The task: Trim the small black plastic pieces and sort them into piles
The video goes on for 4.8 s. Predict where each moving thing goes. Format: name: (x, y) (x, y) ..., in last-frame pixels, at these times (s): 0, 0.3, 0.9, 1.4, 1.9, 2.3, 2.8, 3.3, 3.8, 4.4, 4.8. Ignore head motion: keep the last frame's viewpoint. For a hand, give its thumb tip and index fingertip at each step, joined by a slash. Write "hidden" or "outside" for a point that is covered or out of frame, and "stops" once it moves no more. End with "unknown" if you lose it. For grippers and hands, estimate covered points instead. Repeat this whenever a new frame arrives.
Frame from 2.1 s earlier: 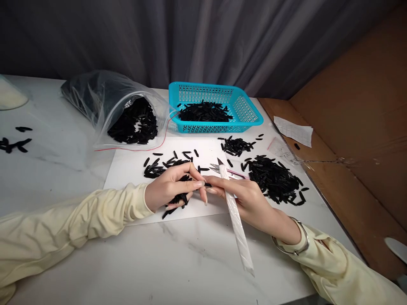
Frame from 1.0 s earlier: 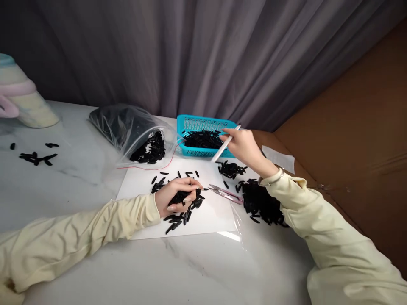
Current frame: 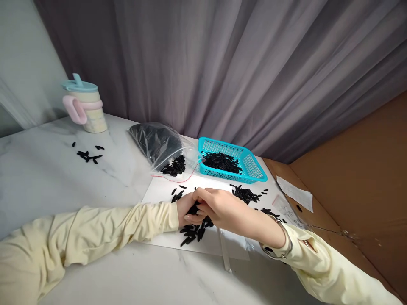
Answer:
handful of black plastic pieces: (194, 208) (198, 210) (198, 209) (196, 205) (198, 211) (201, 225) (201, 229) stops
small black plastic piece: hidden hidden hidden (223, 210) (213, 231) (230, 226) (228, 226) (226, 227) (226, 227) (227, 223) (228, 225)
left hand: (209, 200)/(201, 207) (213, 200)/(211, 208) (211, 201)/(210, 209) (209, 196)/(205, 204) (214, 198)/(204, 211) (224, 216)/(218, 223) (225, 222)/(218, 226) (222, 223)/(220, 227) (221, 223)/(219, 227) (225, 225)/(220, 227) (225, 227)/(220, 229)
right hand: (205, 204)/(200, 206) (212, 206)/(205, 207) (212, 210)/(197, 204) (219, 214)/(222, 212) (218, 233)/(210, 234) (238, 230)/(234, 227) (234, 230)/(229, 227) (232, 232)/(226, 227) (232, 232)/(225, 229) (233, 226)/(229, 225) (229, 229)/(231, 240)

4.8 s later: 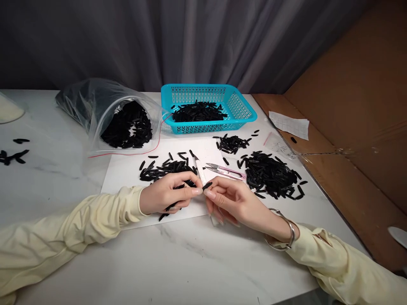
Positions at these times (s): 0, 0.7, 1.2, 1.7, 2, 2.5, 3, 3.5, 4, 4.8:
handful of black plastic pieces: (173, 202) (179, 192) (179, 192) (174, 203) (174, 202) (174, 202) (173, 201) (174, 196) stops
right hand: (207, 191)/(212, 200) (206, 194)/(211, 203) (210, 196)/(213, 201) (208, 196)/(213, 201) (207, 206)/(214, 200) (214, 178)/(218, 198) (210, 184)/(216, 205) (216, 173)/(231, 187) (219, 179)/(220, 192) (217, 188)/(220, 196)

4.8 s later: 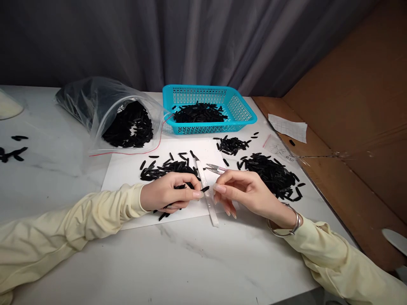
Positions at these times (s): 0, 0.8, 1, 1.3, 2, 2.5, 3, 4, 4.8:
left hand: (204, 194)/(197, 196) (204, 199)/(196, 197) (204, 200)/(197, 198) (204, 198)/(198, 197) (203, 198)/(197, 196) (204, 198)/(199, 196) (201, 209)/(203, 190) (206, 193)/(197, 196) (202, 179)/(194, 202)
right hand: (217, 188)/(220, 196) (214, 193)/(210, 202) (215, 192)/(212, 201) (216, 192)/(212, 199) (216, 194)/(213, 200) (247, 178)/(243, 179) (245, 183)/(231, 179) (220, 185)/(220, 185) (214, 191)/(206, 173)

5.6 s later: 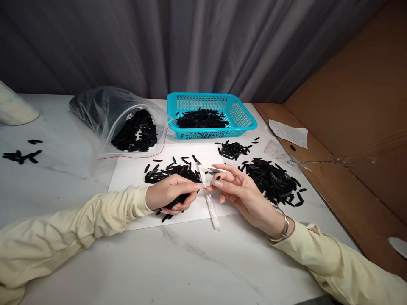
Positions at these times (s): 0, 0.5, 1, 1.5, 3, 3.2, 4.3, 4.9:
small black plastic piece: (218, 178) (213, 183) (203, 197) (201, 190) (205, 193) (204, 194) hidden hidden
left hand: (203, 185)/(183, 204) (203, 181)/(177, 201) (208, 189)/(188, 208) (202, 180)/(184, 199) (198, 174)/(181, 198) (197, 173)/(180, 197) (199, 183)/(175, 203) (200, 187)/(211, 193)
right hand: (216, 182)/(214, 168) (216, 187)/(204, 173) (207, 197)/(207, 199) (208, 191)/(201, 206) (212, 195)/(209, 195) (212, 196)/(208, 195) (188, 207)/(183, 205) (196, 207)/(206, 217)

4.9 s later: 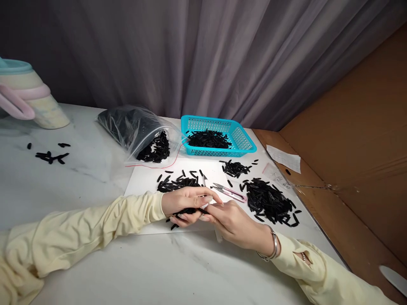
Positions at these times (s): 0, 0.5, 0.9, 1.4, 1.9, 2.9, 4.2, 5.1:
small black plastic piece: (203, 211) (211, 219) (209, 215) (212, 203) (212, 202) (218, 198) (219, 198) (212, 200)
left hand: (211, 198)/(218, 205) (213, 211)/(222, 208) (212, 208)/(221, 202) (208, 193)/(215, 190) (211, 196)/(208, 196) (214, 200)/(206, 198) (213, 192)/(208, 196) (210, 194)/(209, 205)
right hand: (206, 216)/(212, 228) (212, 221)/(218, 233) (211, 221)/(209, 222) (216, 205)/(215, 208) (217, 204)/(208, 198) (217, 203)/(211, 201) (218, 204)/(212, 188) (219, 203)/(215, 200)

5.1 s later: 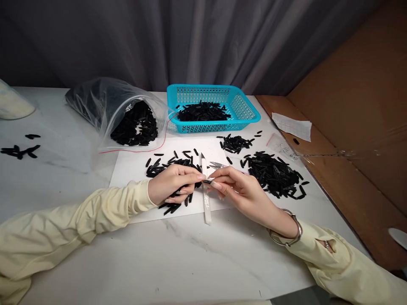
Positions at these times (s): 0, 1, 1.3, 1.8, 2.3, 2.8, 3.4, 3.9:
handful of black plastic pieces: (176, 192) (175, 193) (176, 194) (175, 194) (176, 194) (177, 193) (172, 175) (168, 176)
left hand: (205, 175)/(204, 187) (205, 175)/(206, 189) (204, 178)/(206, 188) (203, 178)/(205, 184) (203, 175)/(204, 185) (206, 175)/(204, 186) (191, 154)/(190, 168) (184, 157)/(176, 170)
right hand: (215, 183)/(211, 180) (216, 173)/(216, 193) (213, 178)/(218, 192) (212, 182)/(219, 188) (213, 178)/(219, 190) (212, 179)/(214, 192) (205, 119)/(203, 119) (165, 167)/(162, 171)

